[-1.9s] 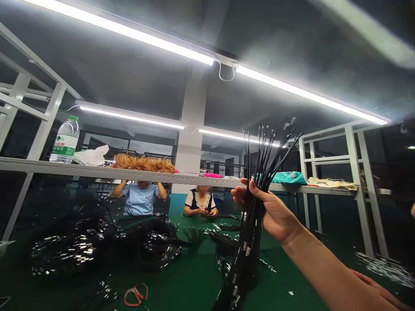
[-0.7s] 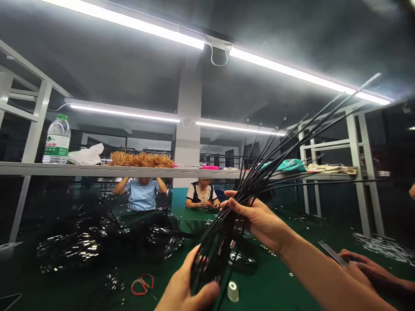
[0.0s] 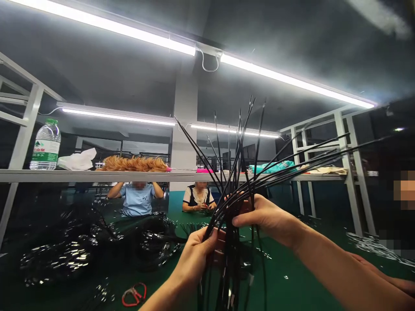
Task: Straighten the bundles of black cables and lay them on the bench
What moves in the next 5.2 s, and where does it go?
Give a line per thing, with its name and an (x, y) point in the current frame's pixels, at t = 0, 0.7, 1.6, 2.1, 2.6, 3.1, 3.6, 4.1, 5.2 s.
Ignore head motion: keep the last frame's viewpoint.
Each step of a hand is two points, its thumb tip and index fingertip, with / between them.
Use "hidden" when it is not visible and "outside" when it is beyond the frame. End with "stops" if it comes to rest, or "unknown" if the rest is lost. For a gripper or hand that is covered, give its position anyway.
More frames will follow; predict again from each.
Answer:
bundle of black cables: (230, 235) (254, 239) (254, 242) (253, 240) (254, 240) (259, 246) (261, 246) (252, 237) (218, 239)
left hand: (223, 226)/(229, 237) (230, 240)/(240, 240) (232, 238)/(233, 236) (233, 248)/(226, 255) (256, 266)/(245, 276) (257, 276)/(254, 291) outside (260, 239)/(261, 237) (248, 236)/(239, 233)
right hand: (232, 224)/(223, 209) (241, 226)/(230, 202) (230, 217)/(227, 209) (227, 207)/(227, 210) (227, 200)/(229, 203) (237, 204)/(239, 207) (244, 194)/(244, 200) (230, 169)/(232, 174) unknown

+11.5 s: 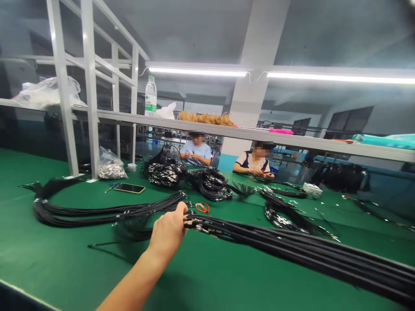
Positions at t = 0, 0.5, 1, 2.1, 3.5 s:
bundle of black cables: (224, 230) (241, 215) (222, 192) (295, 206) (300, 207)
left hand: (184, 225)/(188, 218) (212, 249)/(202, 264) (200, 232)/(195, 246) (288, 233)/(279, 233) (275, 224)/(270, 227)

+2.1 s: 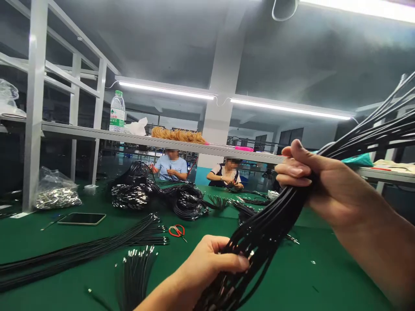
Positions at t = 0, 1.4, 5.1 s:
bundle of black cables: (253, 240) (258, 237) (182, 303)
left hand: (251, 269)/(245, 268) (242, 255)/(238, 258) outside/(175, 274)
right hand: (289, 141)/(291, 152) (297, 153)/(295, 164) (197, 310)/(189, 286)

